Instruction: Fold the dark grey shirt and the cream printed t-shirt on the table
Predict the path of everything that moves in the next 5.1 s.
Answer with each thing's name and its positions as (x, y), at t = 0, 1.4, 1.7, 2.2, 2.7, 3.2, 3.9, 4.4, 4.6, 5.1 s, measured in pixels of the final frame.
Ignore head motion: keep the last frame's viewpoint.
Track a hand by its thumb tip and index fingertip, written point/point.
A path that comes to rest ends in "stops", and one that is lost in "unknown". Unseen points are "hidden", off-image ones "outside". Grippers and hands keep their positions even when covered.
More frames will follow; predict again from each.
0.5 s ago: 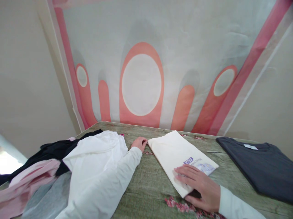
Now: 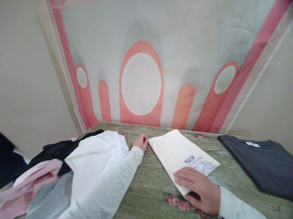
left hand: (147, 140)/(147, 140) (147, 141)/(147, 141) (152, 138)/(152, 138) (155, 137)/(153, 139) (154, 137)/(152, 137) (188, 155)/(186, 145) (169, 141)/(169, 135) (196, 188)/(199, 166) (188, 189)/(191, 171) (173, 174)/(183, 172)
right hand: (190, 197)/(176, 184) (190, 192)/(178, 186) (190, 199)/(179, 186) (190, 201)/(179, 186) (189, 200)/(179, 185) (189, 200)/(178, 185) (192, 170)/(184, 163) (208, 161)/(208, 155) (209, 168)/(212, 165) (198, 174)/(197, 174)

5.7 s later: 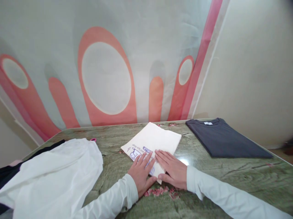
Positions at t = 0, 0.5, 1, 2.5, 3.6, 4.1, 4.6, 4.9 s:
left hand: (158, 180)/(156, 160) (162, 191)/(164, 172) (168, 178)/(170, 167) (169, 179)/(170, 161) stops
right hand: (160, 178)/(155, 156) (181, 139)/(179, 134) (182, 135)/(181, 136) (181, 135)/(182, 135) (181, 140)/(181, 142) (182, 139)/(182, 141) (181, 139)/(182, 141) (183, 135)/(181, 135)

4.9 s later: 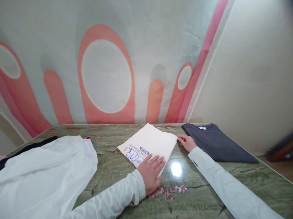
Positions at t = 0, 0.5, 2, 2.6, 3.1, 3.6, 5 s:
cream printed t-shirt: (148, 147) (148, 146) (148, 152) (148, 152) (148, 152) (148, 150) (146, 141)
left hand: (163, 180)/(166, 163) (164, 181)/(166, 164) (140, 156)/(138, 144) (141, 157)/(138, 143) (141, 157)/(139, 144) (126, 145)/(128, 141) (147, 165)/(148, 151)
right hand: (179, 138)/(177, 138) (179, 138)/(178, 138) (143, 145)/(141, 138) (148, 133)/(149, 127) (164, 145)/(164, 138) (173, 145)/(178, 138) (157, 126)/(158, 123)

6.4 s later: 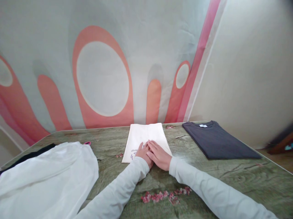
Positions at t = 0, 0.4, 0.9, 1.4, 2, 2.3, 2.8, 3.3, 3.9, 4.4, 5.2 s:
right hand: (149, 153)/(148, 142) (160, 152)/(161, 142) (159, 137)/(158, 131) (163, 132)/(165, 127) (158, 129)/(160, 124) (162, 133)/(162, 127) (172, 152)/(169, 142) (165, 151)/(162, 141) (164, 153)/(162, 142) (164, 166)/(158, 151) (169, 168)/(165, 151)

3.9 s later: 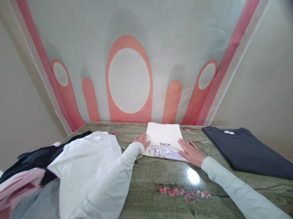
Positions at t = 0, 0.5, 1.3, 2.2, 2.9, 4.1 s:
left hand: (150, 141)/(146, 135) (173, 166)/(171, 149) (148, 161)/(146, 149) (143, 161)/(141, 150) (146, 151)/(142, 153) (149, 152)/(143, 155)
right hand: (180, 152)/(178, 141) (180, 163)/(175, 149) (185, 166)/(181, 150) (189, 164)/(188, 150) (190, 164)/(192, 159) (189, 162)/(191, 162)

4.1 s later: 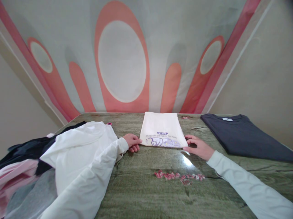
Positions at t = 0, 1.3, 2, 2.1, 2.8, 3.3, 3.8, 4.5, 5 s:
cream printed t-shirt: (162, 130) (161, 131) (160, 131) (160, 131) (161, 127) (176, 130) (177, 131) (182, 149) (169, 146)
left hand: (145, 141)/(139, 144) (144, 147)/(137, 149) (151, 151)/(162, 140) (150, 150)/(161, 138) (155, 139)/(153, 120) (150, 136)/(142, 119) (129, 111)/(145, 112) (151, 143)/(152, 129) (146, 132)/(145, 121)
right hand: (185, 149)/(187, 148) (187, 147)/(191, 149) (178, 158)/(173, 142) (178, 158)/(173, 142) (173, 136)/(169, 136) (184, 128)/(179, 130) (196, 125)/(191, 121) (199, 151)/(196, 145) (186, 184)/(180, 184)

